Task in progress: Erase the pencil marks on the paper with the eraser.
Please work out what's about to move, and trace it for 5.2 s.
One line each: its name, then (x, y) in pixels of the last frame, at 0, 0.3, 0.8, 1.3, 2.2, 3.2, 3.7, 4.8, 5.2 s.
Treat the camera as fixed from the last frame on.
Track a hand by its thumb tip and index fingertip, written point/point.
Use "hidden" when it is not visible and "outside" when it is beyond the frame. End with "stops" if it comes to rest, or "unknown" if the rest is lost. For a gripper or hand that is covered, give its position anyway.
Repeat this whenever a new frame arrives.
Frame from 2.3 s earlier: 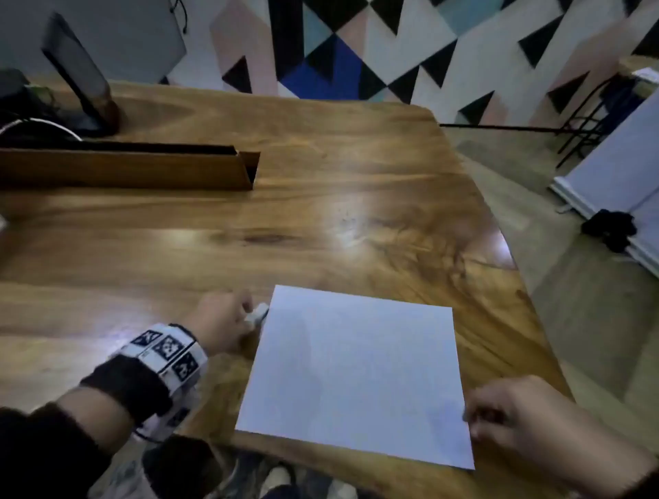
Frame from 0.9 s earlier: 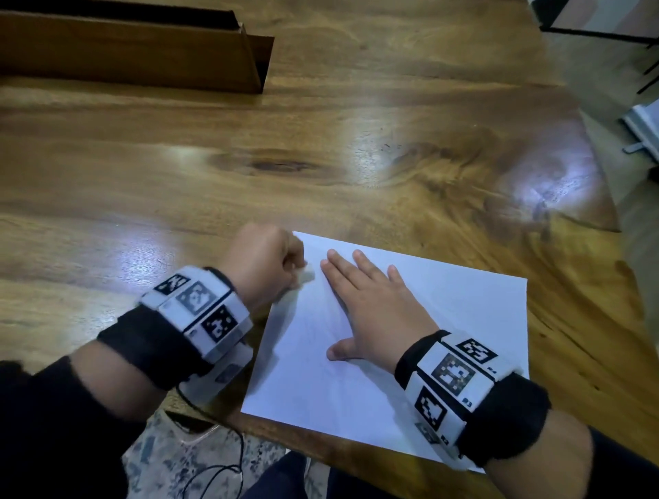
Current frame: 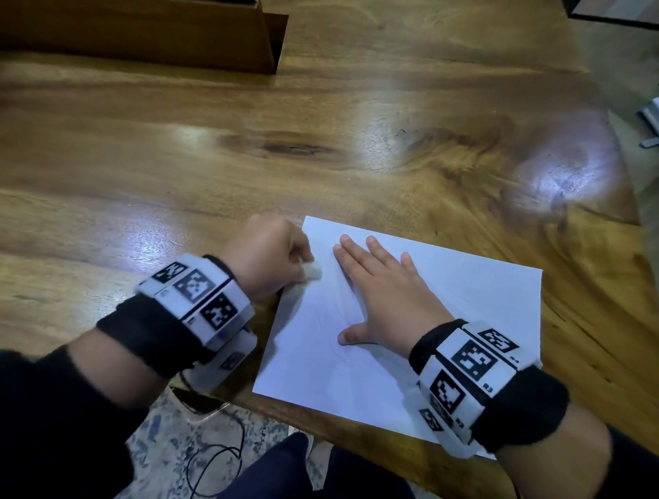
small white eraser: (311, 272) (308, 319) (326, 264) (311, 318) (307, 318) (314, 318) (308, 309) (307, 312) (298, 311)
left hand: (317, 271)/(314, 263) (319, 319)/(312, 312) (330, 256)/(327, 251) (319, 313)/(304, 316) (313, 317)/(301, 313) (314, 318)/(310, 315) (316, 310)/(306, 307) (312, 308)/(306, 309) (296, 306)/(301, 304)
right hand: (332, 334)/(335, 236) (333, 335)/(336, 237) (333, 334)/(336, 236) (333, 335)/(336, 238) (332, 353)/(336, 240) (333, 353)/(337, 240) (333, 353)/(337, 241) (332, 356)/(340, 238) (348, 350)/(363, 237)

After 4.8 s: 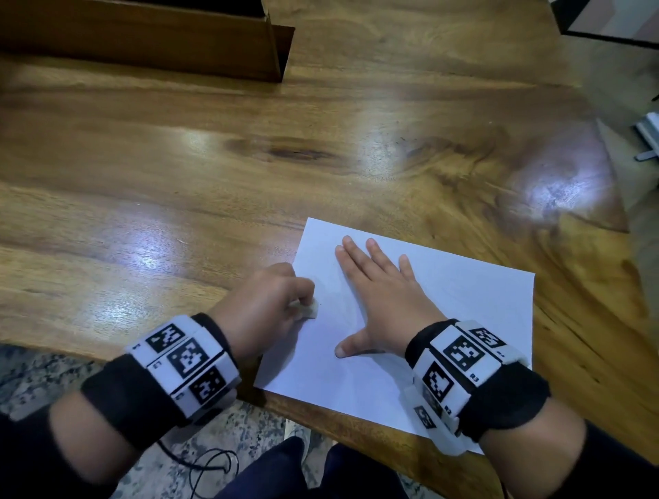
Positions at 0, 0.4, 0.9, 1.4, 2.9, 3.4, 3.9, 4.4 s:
small white eraser: (307, 310) (299, 309) (325, 262) (329, 240) (342, 259) (346, 254) (342, 265) (320, 284)
left hand: (312, 306)/(307, 307) (297, 304)/(302, 302) (323, 261)/(330, 255) (325, 238)/(329, 233) (332, 257)/(342, 252) (344, 253)/(346, 251) (338, 261)/(343, 256) (315, 284)/(325, 274)
right hand: (330, 353)/(341, 239) (346, 348)/(362, 239) (341, 341)/(345, 230) (342, 341)/(346, 230) (342, 341)/(360, 227) (341, 342)/(360, 227) stops

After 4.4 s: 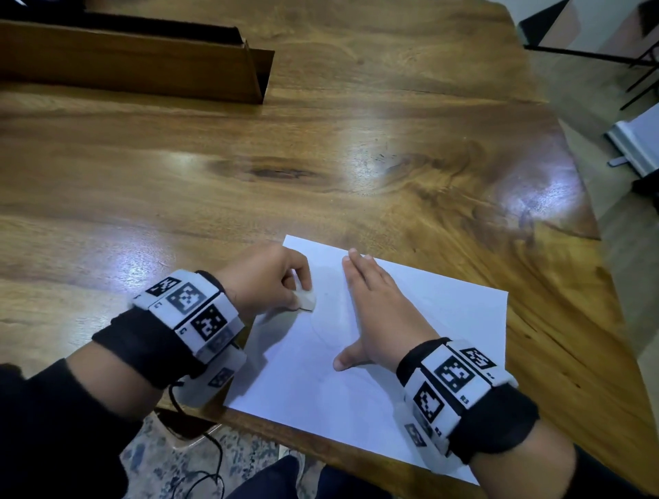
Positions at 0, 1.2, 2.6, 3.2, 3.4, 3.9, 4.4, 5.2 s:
small white eraser: (305, 301) (307, 326) (312, 313) (288, 386) (291, 328) (307, 384) (321, 365) (319, 321)
left hand: (299, 302)/(309, 292) (312, 330)/(308, 326) (317, 310)/(314, 307) (291, 383)/(291, 379) (290, 327)/(292, 327) (316, 384)/(308, 381) (324, 362)/(325, 356) (317, 322)/(325, 315)

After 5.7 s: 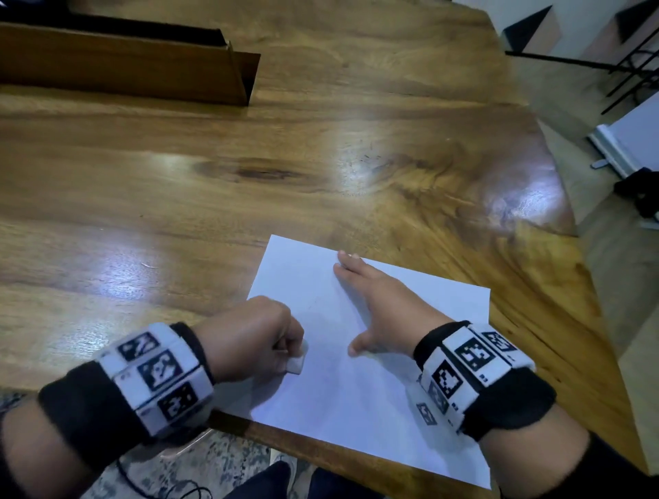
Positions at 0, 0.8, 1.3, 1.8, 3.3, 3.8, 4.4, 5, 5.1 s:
small white eraser: (295, 362) (312, 333) (314, 330) (328, 284) (300, 392) (319, 344) (317, 406) (319, 344) (314, 378)
left hand: (297, 365)/(298, 361) (310, 333)/(308, 332) (312, 325)/(315, 325) (322, 281)/(331, 278) (309, 392)/(301, 391) (323, 341)/(322, 337) (328, 406)/(316, 407) (322, 336)/(321, 335) (317, 375)/(311, 379)

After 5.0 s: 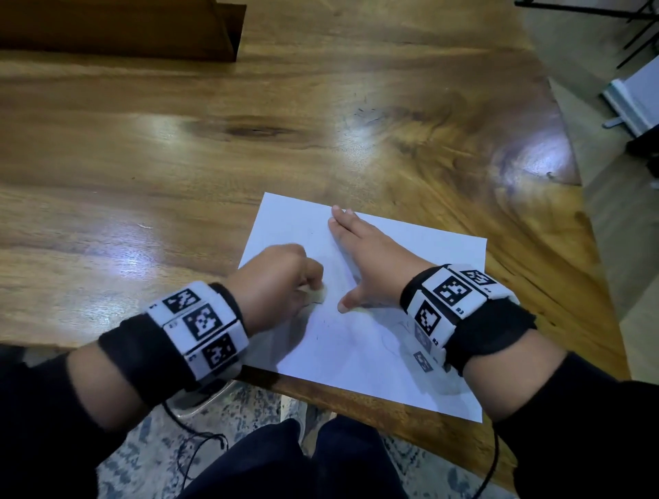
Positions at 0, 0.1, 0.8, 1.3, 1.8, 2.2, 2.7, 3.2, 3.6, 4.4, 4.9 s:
small white eraser: (315, 294) (310, 326) (321, 294) (305, 277) (292, 305) (292, 277) (311, 238) (316, 237) (311, 235) (316, 231) (314, 264)
white sheet of paper: (357, 298) (357, 298) (357, 298) (357, 298) (357, 298) (341, 304) (340, 303) (340, 304) stops
left hand: (317, 287)/(317, 287) (313, 323)/(308, 326) (320, 291)/(324, 292) (308, 273)/(308, 269) (298, 306)/(304, 296) (300, 281)/(301, 269) (305, 236)/(316, 229) (314, 234)/(321, 229) (310, 233)/(315, 227) (318, 226)/(319, 222) (308, 259)/(315, 256)
right hand: (335, 307)/(332, 213) (335, 307)/(332, 212) (335, 308)/(331, 212) (335, 307)/(331, 212) (366, 324)/(376, 222) (334, 309)/(341, 222) (332, 309)/(333, 216) (331, 308)/(334, 215) (331, 307)/(335, 214) (328, 312)/(340, 216) (326, 312)/(340, 216)

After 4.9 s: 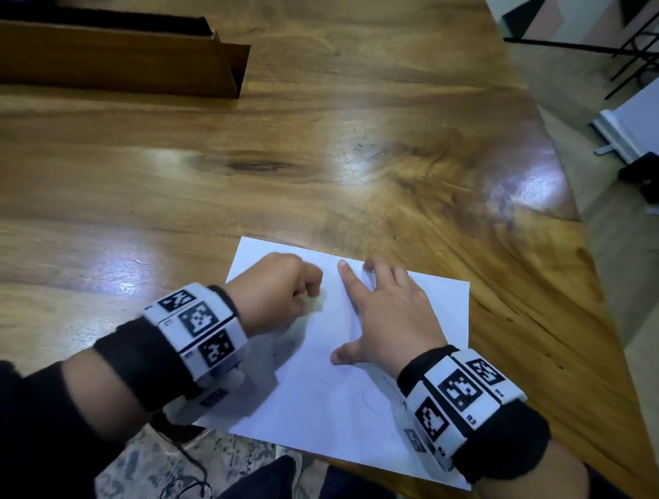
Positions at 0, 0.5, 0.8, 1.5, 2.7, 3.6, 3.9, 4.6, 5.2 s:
small white eraser: (313, 302) (310, 305) (322, 308) (325, 316) (314, 271) (339, 294) (338, 297) (313, 366) (317, 329)
left hand: (307, 297)/(314, 294) (307, 300)/(314, 292) (317, 303)/(323, 299) (321, 315)/(327, 310) (312, 272)/(314, 273) (338, 291)/(339, 287) (339, 295)/(341, 289) (322, 365)/(317, 361) (321, 325)/(317, 324)
right hand: (325, 354)/(340, 253) (325, 355)/(340, 254) (324, 354)/(339, 253) (325, 354)/(338, 254) (337, 353)/(351, 255) stops

